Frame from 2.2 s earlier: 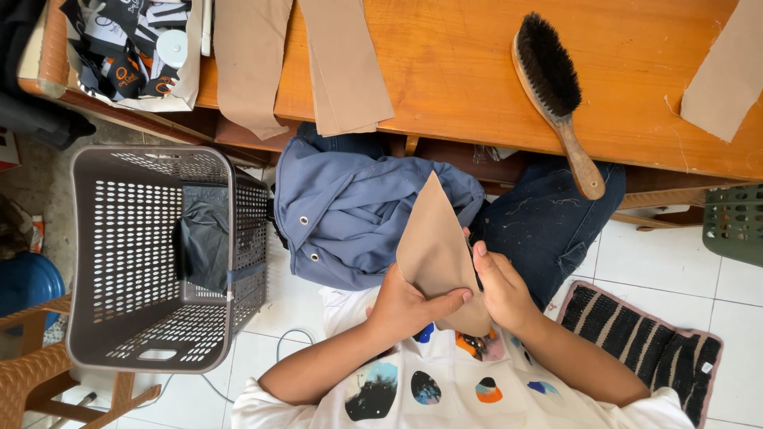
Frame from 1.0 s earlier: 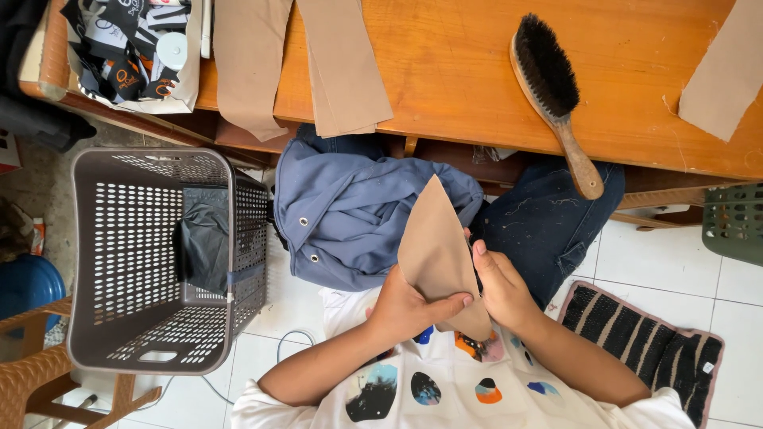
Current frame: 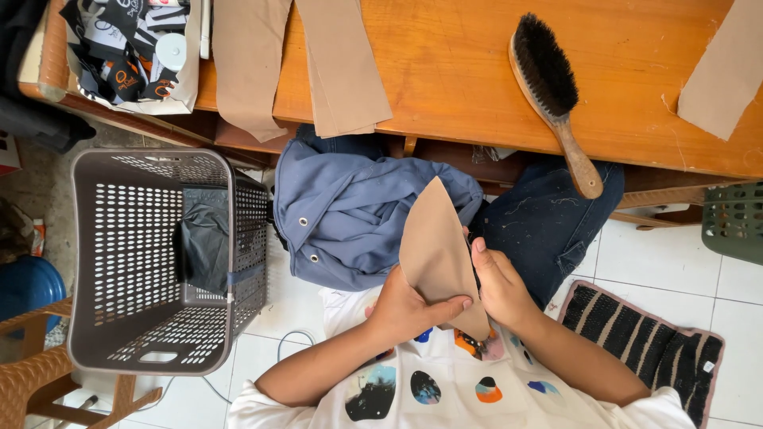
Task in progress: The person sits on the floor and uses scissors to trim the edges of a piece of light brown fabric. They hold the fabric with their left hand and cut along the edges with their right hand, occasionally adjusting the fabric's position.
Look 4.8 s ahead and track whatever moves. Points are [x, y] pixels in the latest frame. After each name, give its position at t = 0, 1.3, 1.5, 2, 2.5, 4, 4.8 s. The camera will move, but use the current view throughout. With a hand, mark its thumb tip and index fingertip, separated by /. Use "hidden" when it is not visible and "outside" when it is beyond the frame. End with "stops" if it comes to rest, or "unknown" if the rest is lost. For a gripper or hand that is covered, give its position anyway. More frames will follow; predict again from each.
light brown fabric piece: [440, 256] [425, 245] [412, 243] [413, 251] [425, 249] stops
small black scissors: [476, 272] [481, 246] [490, 258] [496, 266] [477, 285] [468, 268] [468, 270]
left hand: [475, 297]/[460, 246] [441, 259]/[440, 228] [429, 255]/[426, 219] [435, 253]/[433, 233] [452, 266]/[438, 249] [451, 258]/[437, 245] [452, 258]/[438, 246]
right hand: [484, 240]/[479, 291] [476, 260]/[472, 277] [449, 277]/[483, 279] [507, 247]/[489, 274] [478, 257]/[461, 305] [478, 252]/[464, 302] [479, 250]/[467, 298]

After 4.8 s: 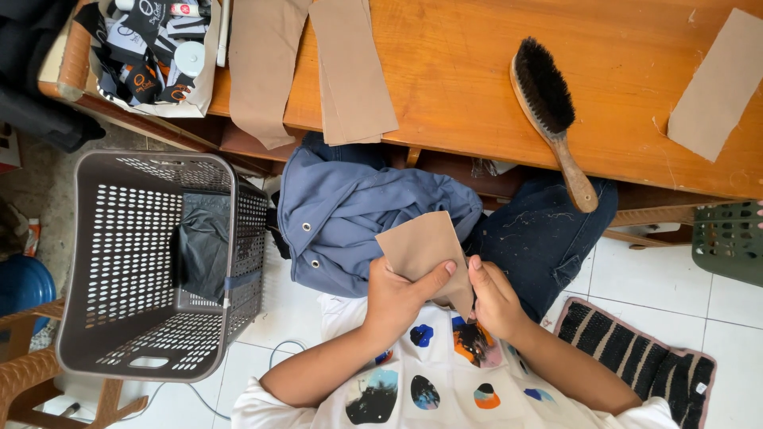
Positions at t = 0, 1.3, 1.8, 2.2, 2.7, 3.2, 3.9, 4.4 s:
right hand: [481, 258]/[468, 304] [481, 254]/[468, 304] [477, 255]/[466, 305] [480, 253]/[466, 302] [480, 253]/[465, 301] [480, 254]/[467, 300] [486, 250]/[471, 287] [482, 252]/[469, 291]

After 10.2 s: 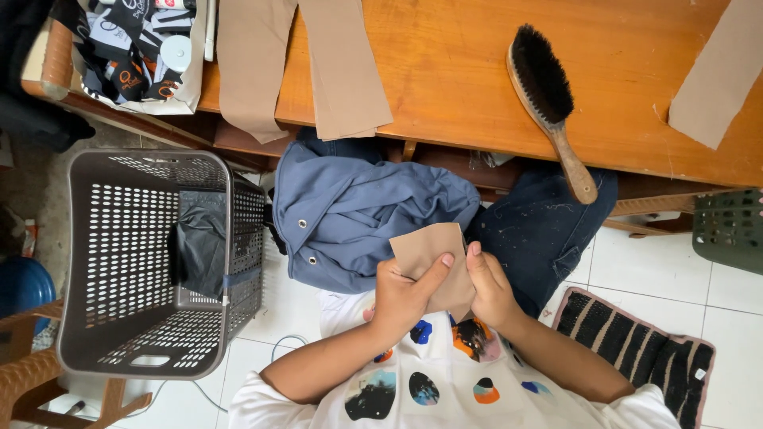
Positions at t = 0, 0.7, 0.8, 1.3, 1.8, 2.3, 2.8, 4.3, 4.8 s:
right hand: [481, 244]/[464, 286] [483, 246]/[464, 285] [485, 245]/[466, 284] [482, 240]/[464, 285] [484, 239]/[462, 285] [486, 237]/[462, 280] [486, 235]/[452, 276] [492, 231]/[463, 275] [494, 230]/[469, 272]

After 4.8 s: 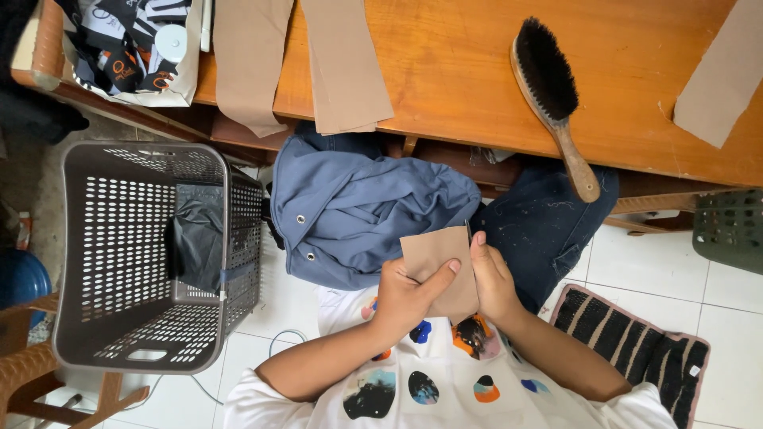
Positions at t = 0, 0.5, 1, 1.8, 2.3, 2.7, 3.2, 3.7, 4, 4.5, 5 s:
light brown fabric piece: [441, 267] [428, 248] [392, 190] [406, 188] [396, 199] [347, 73] [344, 66] [349, 53] stops
light brown fabric piece: [722, 73] [722, 73] [722, 73] [722, 73] [722, 73] [722, 73] [722, 73] [722, 73] [722, 73] [733, 135] [551, 284]
small black scissors: [470, 240] [481, 249] [487, 232] [495, 231] [473, 232] [429, 132] [410, 132] [558, 215] [741, 159] outside [630, 229]
left hand: [459, 260]/[456, 258] [433, 234]/[435, 242] [330, 153]/[361, 123] [348, 155]/[378, 124] [347, 140]/[345, 130] outside [335, 23]/outside [375, 57]/outside [405, 56]/outside [486, 199]/[507, 153] [540, 307]/[551, 275]
right hand: [496, 229]/[470, 271] [518, 230]/[475, 265] [444, 251]/[482, 253] [445, 248]/[485, 250] [433, 255]/[464, 251] [391, 142]/[416, 154] [379, 141]/[402, 152] [525, 200]/[545, 222] [707, 129]/[727, 166] outside [573, 243]/[617, 254]

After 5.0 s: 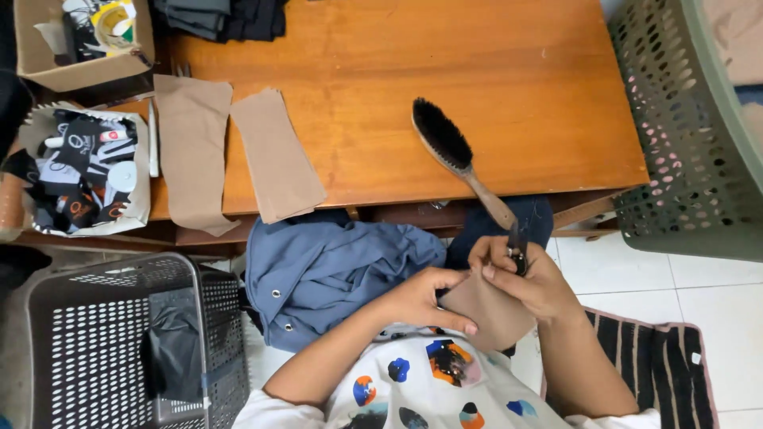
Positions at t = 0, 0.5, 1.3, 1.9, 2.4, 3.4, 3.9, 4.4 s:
light brown fabric piece: [489, 310] [425, 257] [433, 244] [419, 237] [406, 239] [405, 266] [404, 262] [426, 273]
small black scissors: [517, 250] [498, 213] [492, 258] [491, 250] [492, 251] [593, 245] [523, 241] [488, 268]
left hand: [475, 335]/[478, 304] [414, 269]/[424, 257] [360, 211]/[398, 213] [411, 246]/[417, 232] [390, 242]/[397, 223] [381, 257]/[388, 210] [384, 251]/[383, 205] [425, 305]/[438, 272]
right hand: [480, 272]/[515, 273] [478, 198]/[486, 219] [459, 268]/[485, 276] [444, 257]/[482, 266] [452, 257]/[480, 266] [576, 215]/[582, 247] [476, 243]/[511, 261] [443, 273]/[481, 286]

